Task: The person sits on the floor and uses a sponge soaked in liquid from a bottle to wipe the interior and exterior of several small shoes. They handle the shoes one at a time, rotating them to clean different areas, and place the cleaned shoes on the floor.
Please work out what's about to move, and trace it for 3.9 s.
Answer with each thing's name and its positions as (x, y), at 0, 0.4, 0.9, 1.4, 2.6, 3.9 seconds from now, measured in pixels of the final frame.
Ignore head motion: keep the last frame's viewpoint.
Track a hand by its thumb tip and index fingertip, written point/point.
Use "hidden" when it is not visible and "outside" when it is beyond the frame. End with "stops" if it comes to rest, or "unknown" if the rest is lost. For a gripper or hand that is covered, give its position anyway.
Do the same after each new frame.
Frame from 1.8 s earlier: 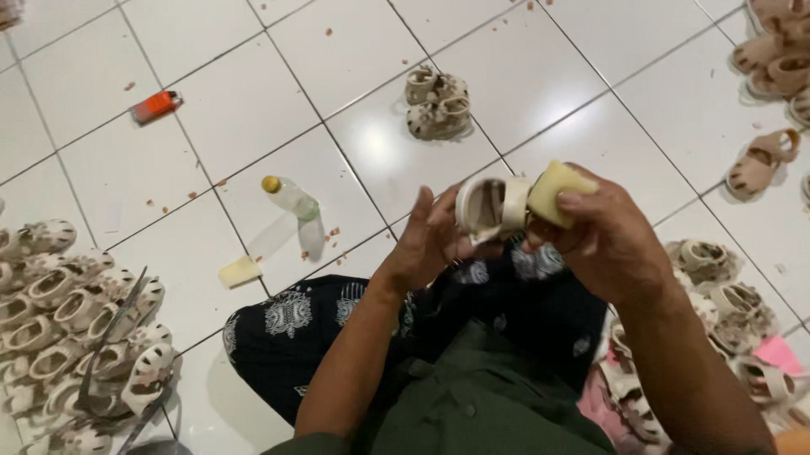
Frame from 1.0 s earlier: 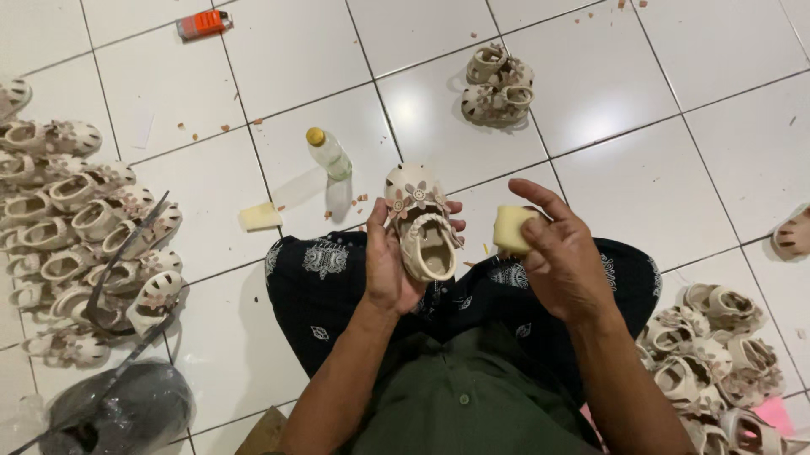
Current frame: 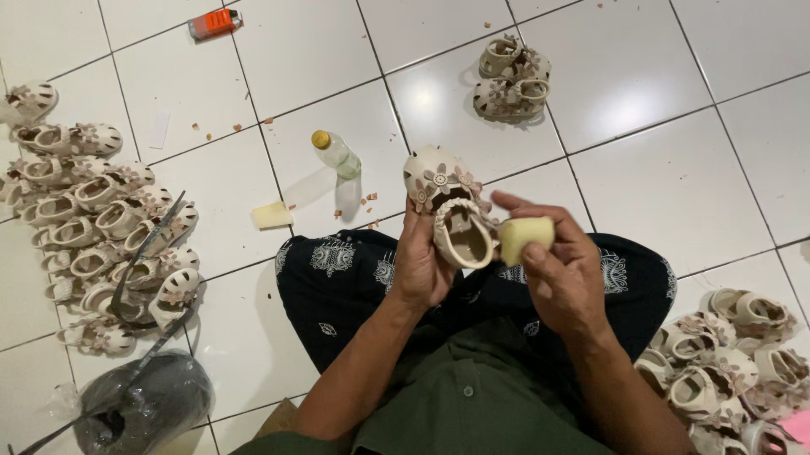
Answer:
folded yellow sponge: (525, 239) (562, 273) (537, 246) (531, 235) (488, 271) (462, 276)
small cream flower sandal: (449, 207) (457, 205) (459, 197) (431, 187) (428, 198) (426, 319)
left hand: (435, 204)/(441, 169) (444, 212)/(454, 174) (490, 255)/(447, 174) (446, 203)/(432, 172) (445, 218)/(432, 196) (459, 292)/(447, 299)
right hand: (531, 248)/(517, 220) (567, 288)/(557, 253) (545, 257)/(530, 220) (529, 240)/(521, 210) (485, 276)/(483, 253) (463, 284)/(453, 276)

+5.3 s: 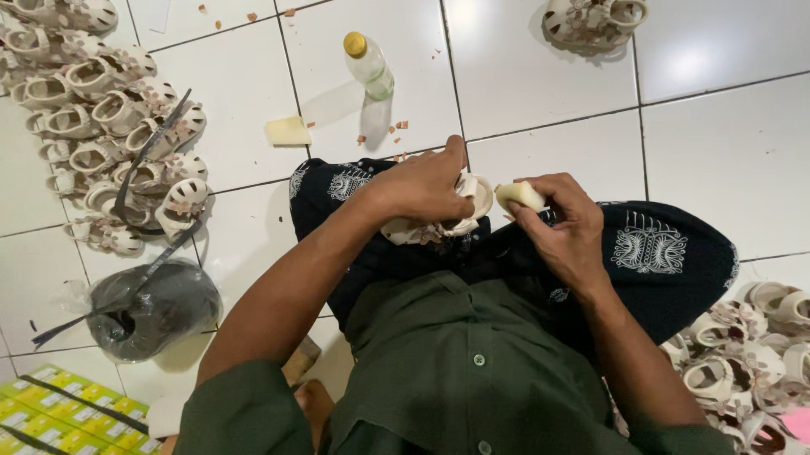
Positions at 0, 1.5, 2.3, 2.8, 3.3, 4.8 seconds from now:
folded yellow sponge: (520, 197) outside outside (732, 187) (613, 189) (570, 158)
small cream flower sandal: (437, 212) (503, 76) (533, 27) stops
small cream flower sandal: hidden hidden (785, 299) (688, 161) (512, 230) (513, 192)
left hand: (463, 210)/(448, 164) (497, 22)/(491, 25) (511, 167)/(511, 148) (608, 177)/(612, 87) (488, 175)/(540, 168) (519, 189)/(521, 191)
right hand: (513, 205)/(520, 186) outside outside/(804, 295) (781, 191)/(717, 170) (616, 195)/(597, 169) (561, 169)/(570, 146)

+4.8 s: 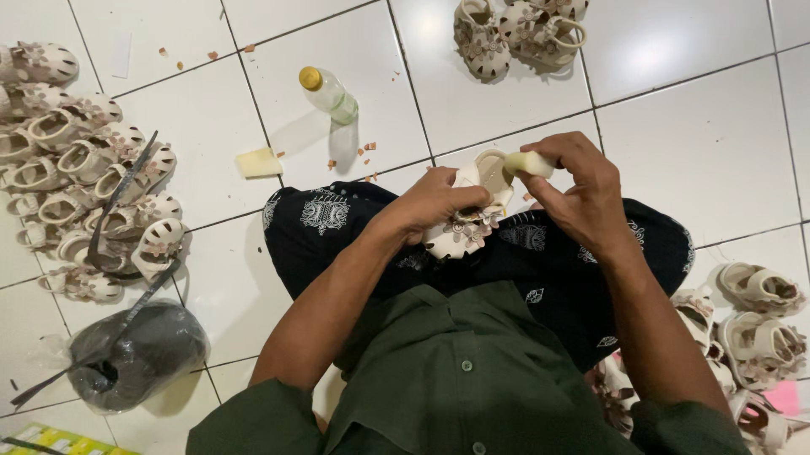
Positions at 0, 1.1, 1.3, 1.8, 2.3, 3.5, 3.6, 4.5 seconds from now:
folded yellow sponge: (529, 164) (517, 176) (528, 187) (706, 179) (739, 294) outside outside (532, 232)
small cream flower sandal: (468, 206) (466, 215) (458, 211) outside (457, 3) stops
small cream flower sandal: hidden hidden hidden hidden hidden (736, 320) (691, 297) (512, 325)
left hand: (485, 198)/(489, 199) (481, 213)/(481, 212) (477, 197)/(480, 201) outside (574, 207)/(579, 194) (738, 389)/(763, 325) (666, 304)/(657, 255) (520, 296)/(528, 294)
right hand: (522, 175)/(528, 153) (518, 193)/(512, 167) (531, 196)/(527, 172) (695, 188)/(721, 157) (730, 297)/(754, 287) outside outside (528, 239)/(536, 219)

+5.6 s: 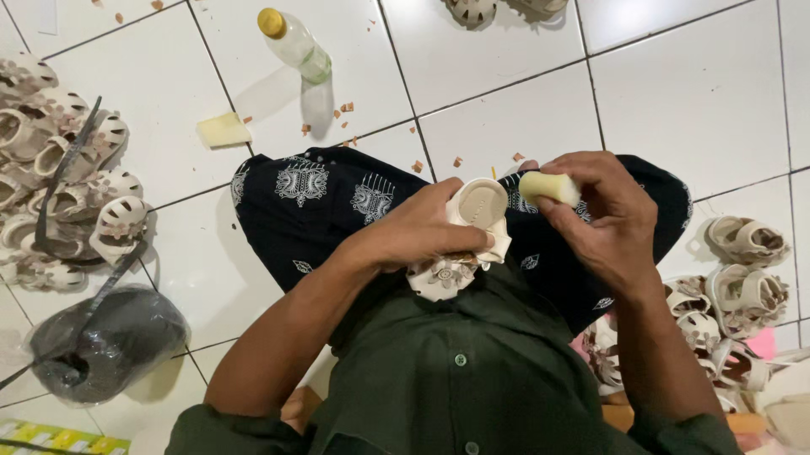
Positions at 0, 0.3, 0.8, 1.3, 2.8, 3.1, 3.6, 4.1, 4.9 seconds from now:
folded yellow sponge: (548, 188) (536, 197) (532, 207) (488, 214) (801, 146) (715, 78) (586, 187) (562, 212) (565, 160)
small cream flower sandal: (461, 240) (454, 241) (450, 250) (446, 254) (433, 44) stops
small cream flower sandal: hidden hidden hidden hidden (738, 135) (621, 68) (505, 202) (494, 194) (487, 201)
left hand: (484, 242)/(478, 213) (483, 241)/(479, 222) (479, 247)/(476, 236) (478, 252)/(479, 247) (476, 122)/(472, 114) (583, 149)/(562, 26) (492, 161)/(512, 163) (503, 179)/(509, 161) (508, 206)/(494, 180)
right hand: (542, 201)/(550, 173) (532, 206)/(541, 182) (528, 216)/(534, 193) (494, 235)/(489, 206) outside/(802, 135) (750, 76)/(697, 64) (581, 193)/(575, 164) (559, 216)/(541, 194) (562, 171)/(573, 146)

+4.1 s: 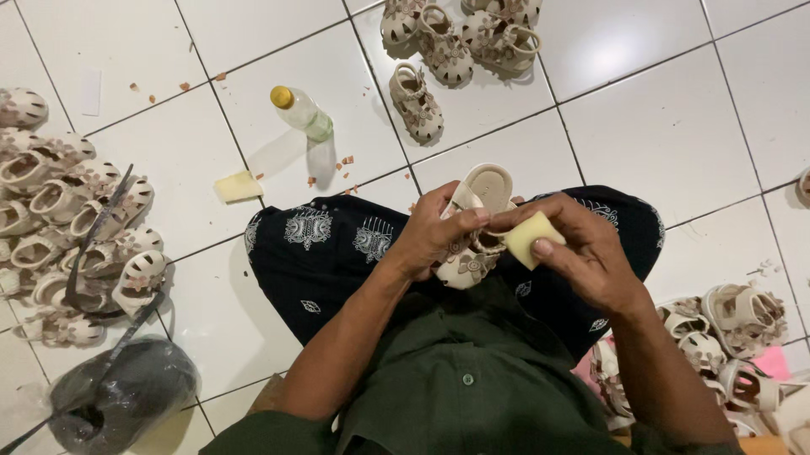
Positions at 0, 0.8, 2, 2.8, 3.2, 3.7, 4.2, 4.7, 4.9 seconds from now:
folded yellow sponge: (534, 239) (536, 194) (506, 194) (524, 202) (484, 211) (474, 205) (483, 204) (651, 170) (796, 246)
small cream flower sandal: (475, 227) (472, 236) (457, 227) (454, 227) (453, 225) (446, 221) (446, 228) (446, 106) (439, 34)
left hand: (480, 214)/(488, 198) (489, 238)/(477, 216) (470, 222)/(457, 192) (469, 223)/(446, 181) (466, 227)/(443, 177) (458, 218)/(436, 169) (459, 225)/(437, 174) (411, 64)/(437, 62) (377, 81)/(371, 79)
right hand: (531, 243)/(514, 225) (534, 204)/(540, 182) (505, 204)/(510, 176) (521, 213)/(516, 188) (491, 219)/(483, 197) (482, 216)/(475, 193) (484, 214)/(482, 190) (643, 170)/(654, 151) (795, 252)/(794, 249)

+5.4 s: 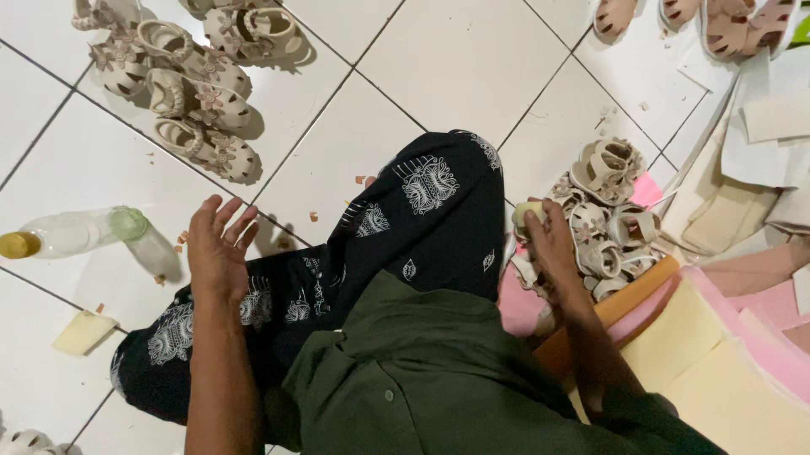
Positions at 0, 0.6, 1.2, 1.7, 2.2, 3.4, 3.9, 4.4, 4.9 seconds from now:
folded yellow sponge: (529, 216) (552, 28) (298, 141) (321, 196) (329, 238) (297, 184) (298, 194) (283, 208) (338, 150)
small cream flower sandal: hidden (456, 53) (262, 208) (300, 244) (315, 276) (285, 253) (290, 255) (285, 257) (259, 227)
left hand: (207, 206)/(219, 198) (395, 179)/(339, 105) (287, 227)/(263, 163) (305, 232)/(302, 195) (296, 244)/(312, 210) (289, 249)/(256, 209) (298, 246)/(258, 213) (294, 244)/(248, 211) (248, 206)/(230, 196)
right hand: (531, 213)/(532, 203) (596, 32)/(546, 21) (300, 134)/(272, 104) (321, 198)/(294, 167) (337, 233)/(315, 203) (298, 196)/(286, 171) (303, 207)/(283, 184) (298, 220)/(276, 200) (332, 168)/(322, 144)

